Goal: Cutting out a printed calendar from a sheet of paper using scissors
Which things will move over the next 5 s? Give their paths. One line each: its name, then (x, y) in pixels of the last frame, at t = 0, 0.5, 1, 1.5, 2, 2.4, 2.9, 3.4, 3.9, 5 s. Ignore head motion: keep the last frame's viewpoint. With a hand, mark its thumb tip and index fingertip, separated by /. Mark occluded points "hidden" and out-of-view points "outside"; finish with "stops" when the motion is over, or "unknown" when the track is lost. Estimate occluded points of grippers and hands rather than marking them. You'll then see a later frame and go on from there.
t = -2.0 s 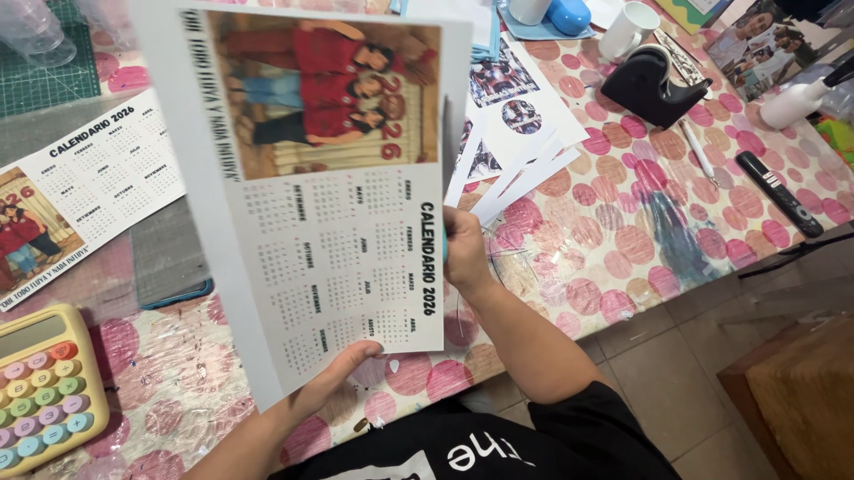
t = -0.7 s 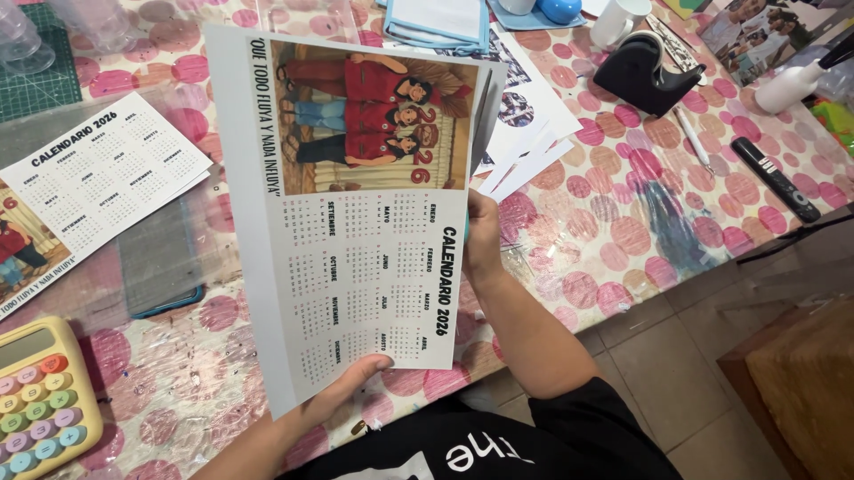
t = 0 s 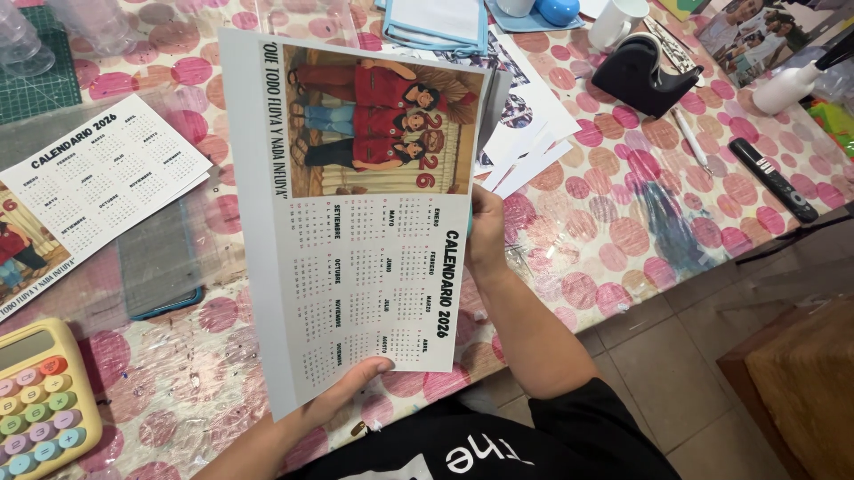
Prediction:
printed 2026 calendar sheet: (358, 211) (354, 209) (382, 229) (244, 222) (100, 159) (115, 181) (114, 187) (113, 192) (111, 193) (107, 198)
turquoise-handled scissors: (479, 153) (477, 153) (550, 138) (518, 174) (407, 209) (397, 220) stops
left hand: (374, 364)/(393, 370) (378, 364)/(396, 370) (339, 351)/(335, 320) (388, 317)/(387, 288) (295, 248)/(299, 231) (286, 254)/(291, 243) (277, 249)/(286, 247) (270, 242)/(283, 249) (265, 235)/(284, 247) (269, 240)/(280, 258)
right hand: (436, 204)/(435, 188) (433, 204)/(435, 188) (487, 160)/(502, 124) (443, 193)/(475, 154) (394, 246)/(387, 249) (386, 263)/(388, 270) (387, 265)/(389, 271) (388, 267)/(391, 271) (389, 266)/(391, 273) (382, 270)/(394, 280)

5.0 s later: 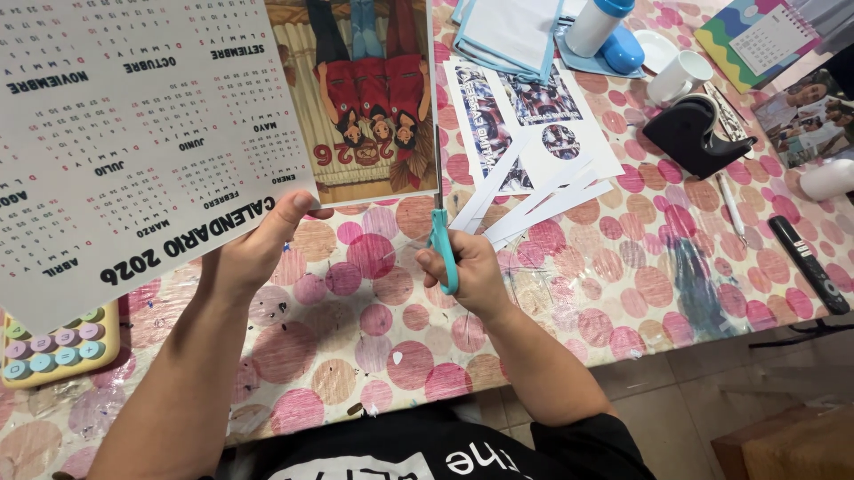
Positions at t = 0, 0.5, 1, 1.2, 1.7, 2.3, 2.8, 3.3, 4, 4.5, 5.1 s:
printed 2026 calendar sheet: (190, 127) (217, 139) (220, 139) (222, 140) (254, 148) (261, 153) (292, 160) (289, 163) (315, 169) (312, 173) (330, 179)
turquoise-handled scissors: (439, 213) (453, 217) (454, 218) (454, 220) (470, 225) (471, 225) (493, 217) (491, 218) (512, 204) (514, 198) (530, 202)
left hand: (319, 201)/(324, 222) (333, 216)/(343, 230) (334, 215)/(346, 228) (330, 216)/(343, 231) (349, 227)/(366, 246) (354, 233)/(365, 247) (371, 243)/(379, 261) (373, 244)/(380, 261) (387, 255)/(396, 273) (384, 257)/(391, 273) (381, 267)/(391, 282)
right hand: (415, 255)/(423, 268) (426, 249)/(430, 260) (424, 246)/(429, 264) (426, 247)/(432, 262) (440, 245)/(443, 250) (438, 245)/(442, 251) (449, 230)/(456, 237) (448, 226)/(453, 235) (470, 224)/(469, 220) (469, 227)/(472, 221) (480, 221)/(487, 215)

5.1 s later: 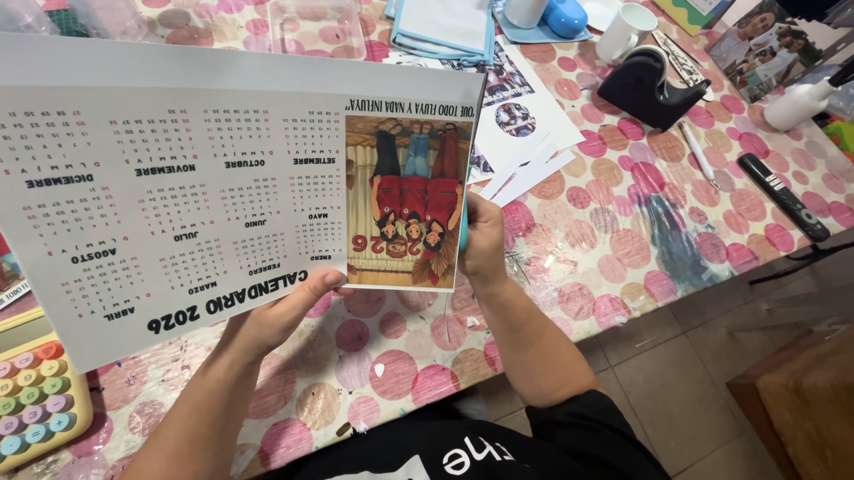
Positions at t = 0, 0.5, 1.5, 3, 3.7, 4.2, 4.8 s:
printed 2026 calendar sheet: (264, 200) (232, 171) (205, 122) (146, 121) (134, 125) (131, 124) (165, 128)
turquoise-handled scissors: (467, 187) (522, 150) (417, 192) (350, 257) (351, 256) (351, 255) (365, 249)
left hand: (334, 278)/(350, 291) (303, 257)/(293, 244) (342, 267)/(324, 263) (306, 258)/(293, 247) (304, 259)/(289, 248) (302, 259)/(297, 253) (280, 248)/(310, 264)
right hand: (419, 215)/(429, 207) (481, 167)/(467, 165) (395, 228)/(391, 231) (340, 303)/(347, 306) (338, 300)/(349, 309) (337, 298)/(351, 311) (346, 291)/(359, 303)

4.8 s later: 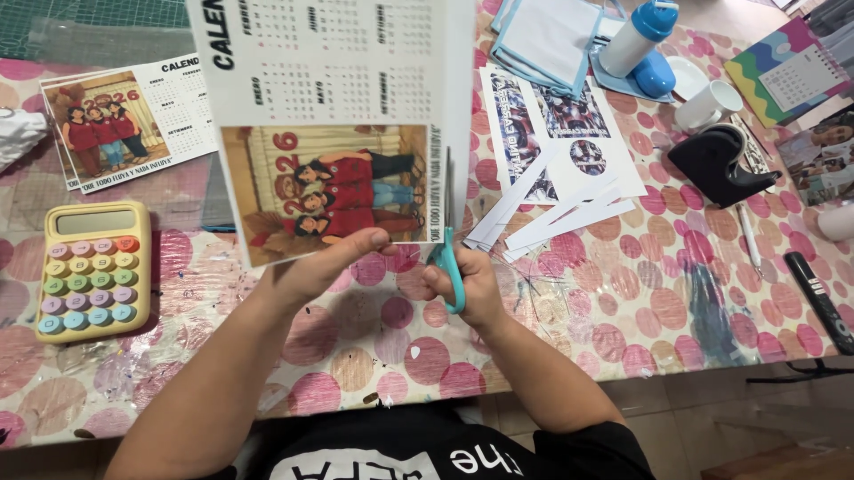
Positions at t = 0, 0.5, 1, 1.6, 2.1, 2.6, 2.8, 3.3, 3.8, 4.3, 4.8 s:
printed 2026 calendar sheet: (334, 73) (325, 78) (347, 85) (354, 93) (385, 113) (378, 111) (387, 117) (394, 124) (423, 140) (420, 141) (436, 156)
turquoise-handled scissors: (447, 236) (449, 232) (459, 225) (465, 224) (485, 217) (485, 220) (490, 217) (499, 215) (522, 211) (524, 211) (538, 202)
left hand: (395, 210)/(406, 234) (404, 247)/(401, 246) (428, 263)/(413, 261) (434, 273)/(415, 254) (438, 280)/(435, 283) (436, 285)/(430, 284) (447, 290)/(439, 291) (448, 301)/(437, 297) (435, 304)/(435, 313) (440, 304)/(439, 314) (449, 316)/(447, 324)
right hand: (420, 269)/(427, 284) (420, 265)/(428, 280) (426, 258)/(432, 273) (429, 261)/(434, 266) (441, 248)/(448, 246) (436, 253)/(446, 243) (446, 249)/(455, 243) (453, 245)/(462, 238) (469, 237)/(481, 235) (473, 237)/(481, 235) (487, 225)/(491, 218)

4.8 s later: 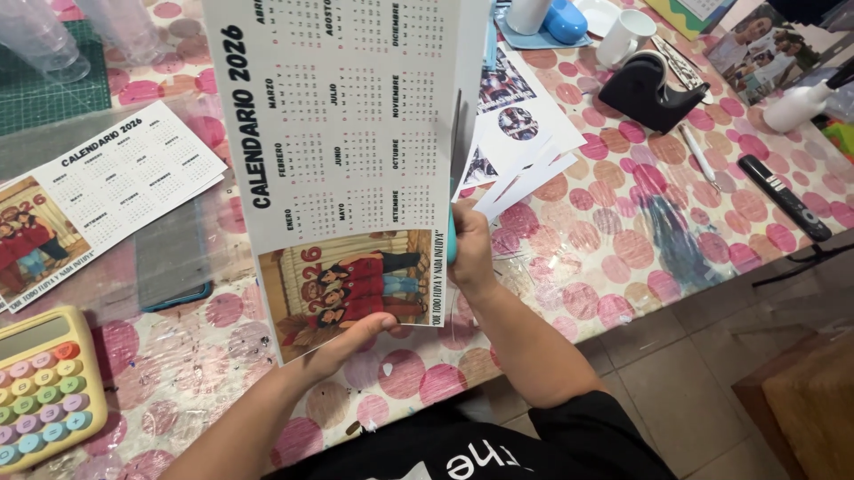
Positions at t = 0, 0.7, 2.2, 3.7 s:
printed 2026 calendar sheet: (350, 171) (370, 179) (383, 191) (399, 195)
turquoise-handled scissors: (455, 189) (471, 181) (486, 168) (496, 149)
right hand: (413, 226)/(415, 217) (429, 215)/(433, 206) (444, 198)/(442, 191) (459, 178)/(458, 172)

